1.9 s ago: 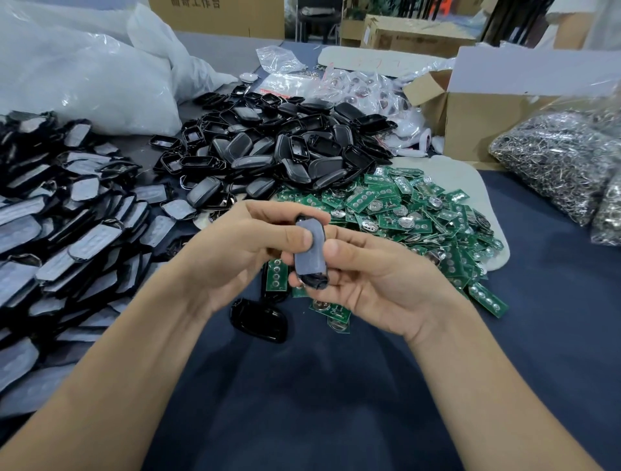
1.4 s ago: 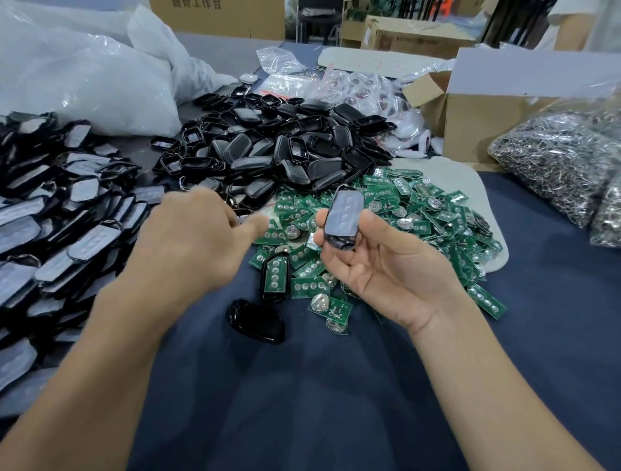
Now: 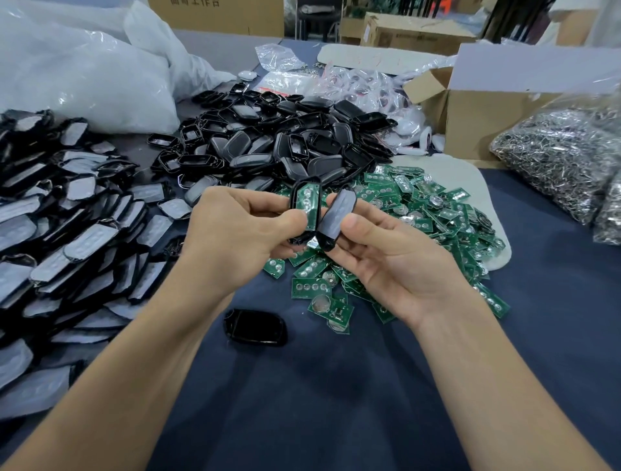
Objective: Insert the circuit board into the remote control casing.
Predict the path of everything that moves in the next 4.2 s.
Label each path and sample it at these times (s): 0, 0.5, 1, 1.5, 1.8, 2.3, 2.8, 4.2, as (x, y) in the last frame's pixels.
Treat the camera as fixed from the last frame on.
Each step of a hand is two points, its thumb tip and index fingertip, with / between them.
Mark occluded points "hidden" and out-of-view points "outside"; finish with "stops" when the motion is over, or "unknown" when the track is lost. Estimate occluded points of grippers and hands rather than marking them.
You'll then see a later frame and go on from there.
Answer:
black remote cover with gray button pad: (336, 218) (325, 213) (334, 216) (340, 219) (337, 215) (338, 213) (329, 225) (334, 241)
black remote casing half with fitted circuit board: (306, 209) (317, 212) (329, 215) (335, 218) (333, 215) (334, 213) (328, 225) (334, 240)
left hand: (303, 216)/(303, 213) (331, 227)/(339, 207) (315, 241)/(340, 220) (316, 244)/(343, 234) (321, 238)/(350, 225) (329, 251)/(342, 225) (312, 254)/(327, 217) (332, 248)/(337, 230)
right hand: (340, 226)/(326, 204) (318, 235)/(325, 212) (317, 232)/(332, 215) (320, 229)/(333, 223) (319, 230)/(331, 220) (314, 225)/(331, 215) (334, 225)/(331, 204) (339, 234)/(339, 222)

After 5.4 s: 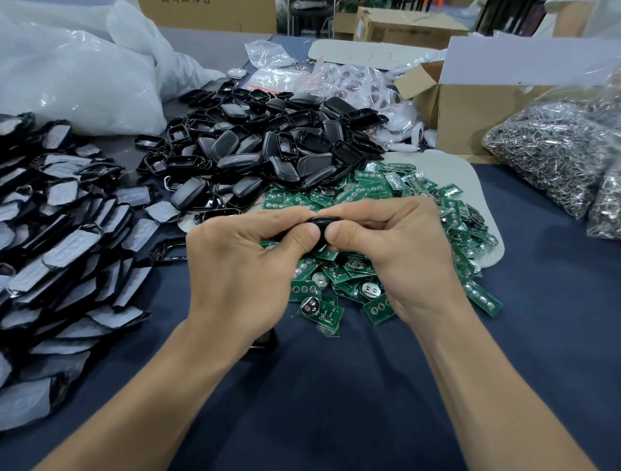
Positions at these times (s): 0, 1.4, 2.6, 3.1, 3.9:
black remote cover with gray button pad: (318, 229) (333, 226) (326, 234) (332, 204) (315, 227)
black remote casing half with fitted circuit board: (318, 231) (333, 228) (326, 235) (330, 205) (315, 228)
left hand: (315, 221)/(318, 188) (317, 233)/(320, 205) (319, 237)/(324, 210) (318, 224)/(320, 205) (322, 230)/(329, 205)
right hand: (327, 230)/(320, 210) (331, 230)/(323, 211) (322, 240)/(321, 220) (332, 211)/(332, 197) (325, 238)/(334, 221)

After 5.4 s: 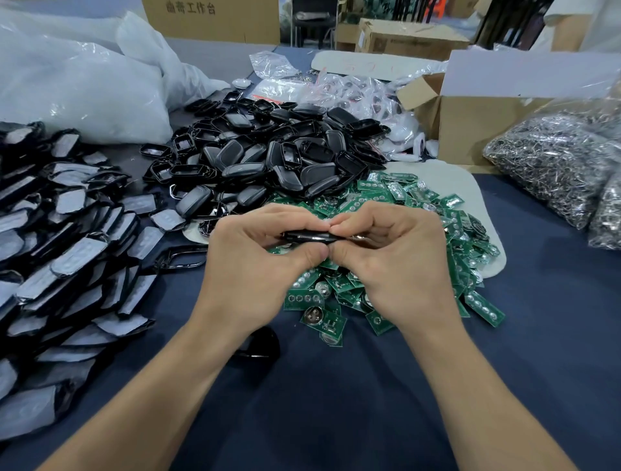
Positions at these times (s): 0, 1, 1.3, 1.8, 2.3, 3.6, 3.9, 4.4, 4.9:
black remote cover with gray button pad: (315, 236) (317, 223) (315, 224) (308, 225) (307, 231) (317, 228) (311, 230) (308, 238) (316, 227)
black remote casing half with fitted circuit board: (315, 238) (317, 225) (315, 225) (308, 226) (307, 232) (317, 229) (311, 231) (308, 239) (316, 228)
left hand: (333, 248)/(335, 218) (326, 240)/(328, 210) (333, 240)/(329, 208) (317, 235)/(322, 221) (316, 240)/(318, 232) (324, 240)/(325, 211) (333, 241)/(326, 219) (326, 244)/(323, 230) (323, 240)/(319, 204)
right hand: (324, 251)/(334, 239) (331, 243)/(343, 214) (329, 237)/(343, 215) (324, 241)/(339, 234) (319, 242)/(327, 237) (322, 240)/(321, 214) (325, 230)/(317, 217) (325, 235)/(320, 222) (327, 245)/(320, 221)

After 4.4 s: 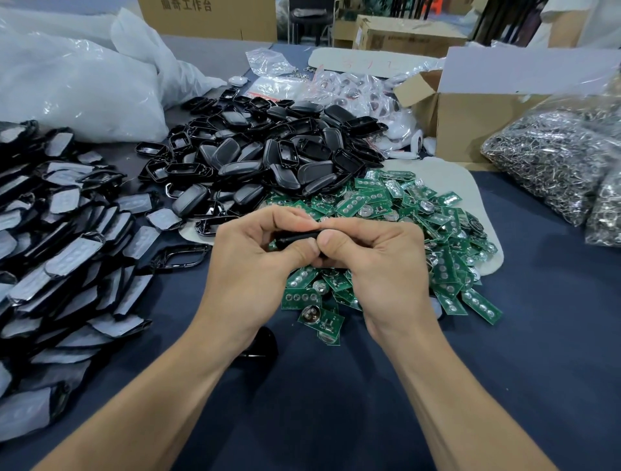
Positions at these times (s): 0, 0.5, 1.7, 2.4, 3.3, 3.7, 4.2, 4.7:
black remote cover with gray button pad: (305, 238) (313, 226) (320, 238) (306, 224) (315, 219) (317, 225) (314, 221) (321, 225)
black remote casing half with fitted circuit board: (305, 239) (313, 227) (320, 240) (306, 226) (313, 221) (315, 226) (312, 223) (321, 228)
left hand: (323, 244)/(320, 229) (320, 239)/(315, 203) (341, 255)/(340, 203) (317, 247)/(320, 219) (300, 224)/(302, 195) (297, 218)/(312, 196) (295, 221)/(293, 192) (306, 242)/(315, 229)
right hand: (322, 234)/(316, 222) (324, 244)/(317, 220) (309, 268)/(298, 239) (318, 238)/(318, 212) (319, 237)/(321, 227) (317, 248)/(302, 235) (322, 245)/(312, 228) (336, 235)/(336, 212)

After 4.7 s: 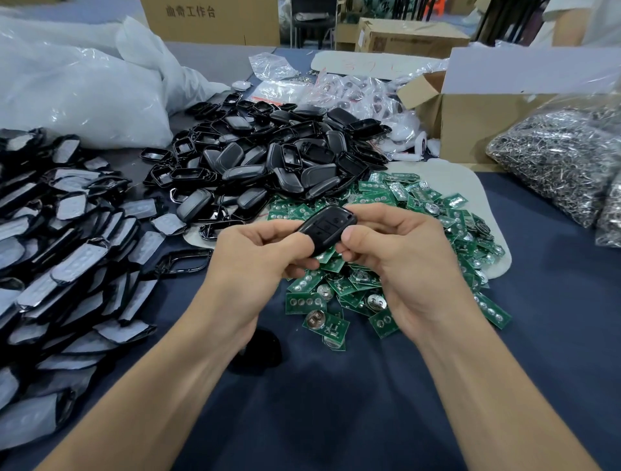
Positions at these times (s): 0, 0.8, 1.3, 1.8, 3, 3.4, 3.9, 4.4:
black remote cover with gray button pad: (324, 229) (318, 231) (314, 233) (309, 237) (344, 239) (558, 221) hidden hidden
black remote casing half with fitted circuit board: (324, 232) (318, 234) (314, 235) (309, 239) (344, 241) (558, 223) hidden hidden
left hand: (310, 246)/(318, 233) (313, 248)/(319, 231) (315, 241)/(326, 237) (322, 244)/(322, 247) (330, 251)/(337, 217) (331, 243)/(339, 225) (266, 231)/(263, 197) (271, 215)/(271, 188)
right hand: (340, 239)/(339, 216) (331, 241)/(331, 220) (327, 244)/(325, 224) (323, 249)/(321, 228) (363, 260)/(354, 239) (535, 248)/(545, 243) (382, 245)/(382, 215) (338, 245)/(318, 229)

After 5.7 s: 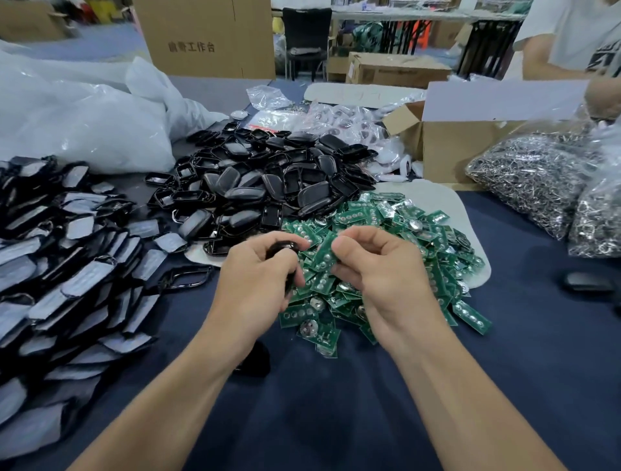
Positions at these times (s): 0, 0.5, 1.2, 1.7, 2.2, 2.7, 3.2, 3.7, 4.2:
black remote casing half: (283, 260) (288, 266) (324, 265) stops
left hand: (288, 267)/(313, 246) (280, 244)/(307, 260) (310, 242)/(338, 243) (309, 238)/(334, 248) (308, 256)/(335, 257) (320, 265)/(326, 264) (313, 255)/(330, 258) (309, 253)/(324, 253) (320, 262)/(318, 252)
right hand: (328, 243)/(335, 239) (334, 239)/(340, 235) (336, 238)/(343, 233) (335, 244)/(339, 241) (334, 246)/(336, 244) (326, 245)/(334, 251) stops

